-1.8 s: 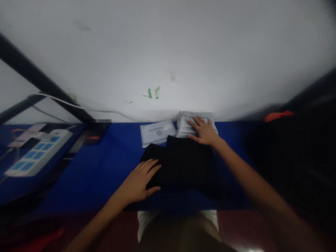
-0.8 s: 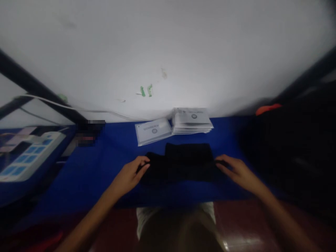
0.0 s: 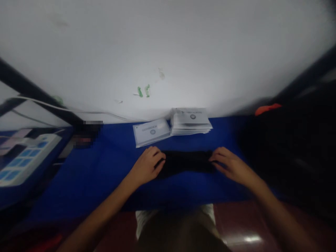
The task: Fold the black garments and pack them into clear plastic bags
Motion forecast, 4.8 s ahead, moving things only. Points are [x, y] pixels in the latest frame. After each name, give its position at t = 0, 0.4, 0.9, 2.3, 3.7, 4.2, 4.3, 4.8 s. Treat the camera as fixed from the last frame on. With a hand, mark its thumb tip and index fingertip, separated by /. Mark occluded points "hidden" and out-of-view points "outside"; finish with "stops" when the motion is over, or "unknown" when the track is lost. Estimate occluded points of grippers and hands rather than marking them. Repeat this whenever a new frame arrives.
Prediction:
black garment: [185, 162] [170, 164] [187, 159] [185, 176] [180, 176] [175, 162] [174, 159] [172, 162]
frosted Rockbros plastic bag: [152, 132] [152, 132] [152, 132] [152, 131] [161, 149] [165, 140] [164, 143] [158, 153]
left hand: [164, 160]/[166, 159] [141, 167]/[136, 162] [180, 181]/[184, 177] [153, 142]/[154, 138] [174, 171]/[165, 173] [160, 171]/[158, 166] [163, 173]/[160, 168] [166, 179]/[166, 178]
right hand: [214, 163]/[208, 162] [205, 165]/[203, 166] [183, 160]/[180, 150] [185, 178]/[181, 163] [172, 165]/[171, 159] [173, 155]/[173, 148] [173, 151]/[174, 146] [164, 162]/[164, 149]

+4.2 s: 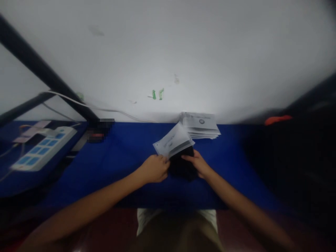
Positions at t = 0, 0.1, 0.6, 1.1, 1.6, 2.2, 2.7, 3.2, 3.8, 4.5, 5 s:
frosted Rockbros plastic bag: [173, 142] [172, 144] [166, 154] [170, 162] [174, 166] [184, 155] [182, 156] [177, 159] [181, 171] [200, 123] [197, 124]
left hand: [167, 172]/[165, 167] [169, 174]/[167, 169] [173, 180]/[173, 180] [187, 187]/[191, 184] [168, 157]/[169, 153] [176, 172]/[177, 177] [173, 165]/[171, 173] [178, 172]/[174, 185] [182, 179]/[177, 194] [185, 145]/[180, 151] [184, 146]/[179, 152]
right hand: [182, 156]/[181, 151] [181, 154]/[182, 148] [173, 162]/[173, 150] [174, 149]/[169, 157] [174, 165]/[171, 165] [193, 149]/[182, 151] [187, 180]/[186, 172] [190, 177]/[190, 179] [190, 178]/[188, 158] [192, 132]/[195, 115] [186, 137]/[187, 121]

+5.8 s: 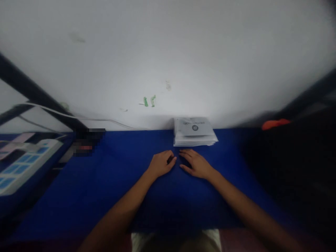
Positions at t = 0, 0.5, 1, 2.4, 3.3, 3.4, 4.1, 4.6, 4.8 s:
frosted Rockbros plastic bag: [195, 127] [195, 127] [195, 127] [195, 127] [196, 161] [189, 175] [176, 196] [161, 170] [167, 176]
left hand: [175, 158]/[173, 160] [176, 158]/[172, 161] [179, 165]/[177, 151] [180, 166]/[178, 151] [164, 147]/[166, 147] [163, 144]/[164, 145] [178, 160]/[177, 164] [158, 144]/[157, 147] [163, 147]/[162, 151]
right hand: [181, 166]/[178, 155] [181, 170]/[177, 153] [182, 171]/[178, 153] [185, 161]/[182, 151] [203, 149]/[200, 154] [195, 158]/[191, 162] [181, 165]/[186, 172] [178, 178]/[183, 183] [181, 170]/[179, 166]

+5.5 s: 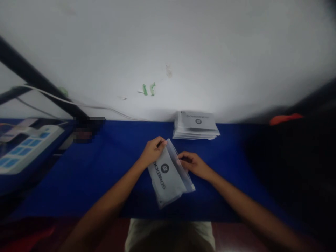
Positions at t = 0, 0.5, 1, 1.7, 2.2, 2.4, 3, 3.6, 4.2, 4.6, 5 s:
black garment: hidden hidden [192, 153] [182, 177] [184, 174] [184, 172] [169, 173] [170, 166] [175, 168] [177, 184] [179, 180]
frosted Rockbros plastic bag: [169, 174] [180, 160] [184, 137] [154, 131] [157, 129] stops
left hand: [167, 142]/[165, 146] [166, 141]/[158, 129] [163, 146]/[162, 147] [139, 121]/[136, 117] [205, 186]/[199, 175] [173, 160]/[172, 160] [143, 170]/[142, 158] [156, 140]/[155, 140] [155, 169]/[153, 170] [166, 183]/[170, 173] [183, 186]/[186, 163]
right hand: [177, 163]/[176, 162] [183, 165]/[182, 162] [193, 149]/[191, 145] [183, 167]/[183, 165] [186, 153]/[183, 156] [189, 150]/[183, 155] [191, 173]/[187, 158] [201, 145]/[201, 144] [198, 169]/[196, 166] [196, 145]/[193, 145] [206, 132]/[205, 135]

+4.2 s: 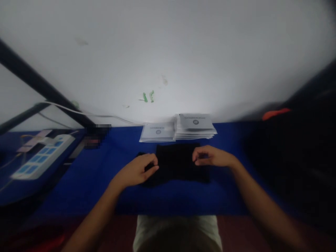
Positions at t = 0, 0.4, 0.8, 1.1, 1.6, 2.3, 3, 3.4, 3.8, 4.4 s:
black garment: [175, 165] [178, 180] [182, 192] stops
frosted Rockbros plastic bag: [195, 122] [195, 122] [196, 123] [204, 136] [192, 189] [163, 162] [184, 171] [185, 146] [170, 136] [155, 130]
black garment: hidden hidden hidden hidden hidden hidden hidden [198, 154] [187, 148] [188, 160]
left hand: [157, 167]/[155, 169] [167, 180]/[172, 171] [184, 183]/[187, 161] [163, 139]/[164, 145] [178, 154]/[175, 160] [153, 138]/[152, 143] [167, 144]/[167, 148] [172, 158]/[172, 160] [161, 140]/[160, 138] [144, 132]/[141, 133]
right hand: [196, 165]/[195, 163] [194, 143]/[192, 144] [203, 131]/[203, 134] [217, 127]/[213, 127] [184, 160]/[186, 166] [185, 156]/[189, 164] [184, 165]/[179, 162] [194, 142]/[193, 138] [192, 144]/[190, 139] [186, 159]/[181, 153]

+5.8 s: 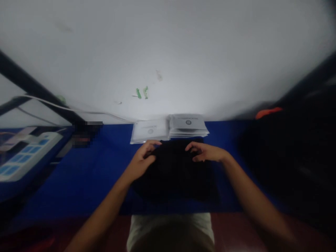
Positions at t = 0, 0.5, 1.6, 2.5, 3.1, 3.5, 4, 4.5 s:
black garment: [174, 160] [173, 165] [180, 158] [174, 164] [176, 175] stops
frosted Rockbros plastic bag: [188, 122] [188, 122] [188, 122] [188, 122] [188, 122] [188, 122] [196, 160] [177, 185]
left hand: [156, 157]/[161, 145] [145, 162]/[146, 154] [169, 154]/[169, 157] [148, 167]/[149, 166] [156, 162]/[154, 159] [172, 156]/[170, 157] [160, 138]/[167, 147] [175, 157]/[169, 165]
right hand: [194, 161]/[187, 151] [204, 168]/[201, 156] [204, 148]/[203, 148] [202, 161]/[200, 157] [187, 135]/[182, 136] [190, 132]/[188, 132] [197, 142]/[195, 142] [175, 151]/[179, 158]

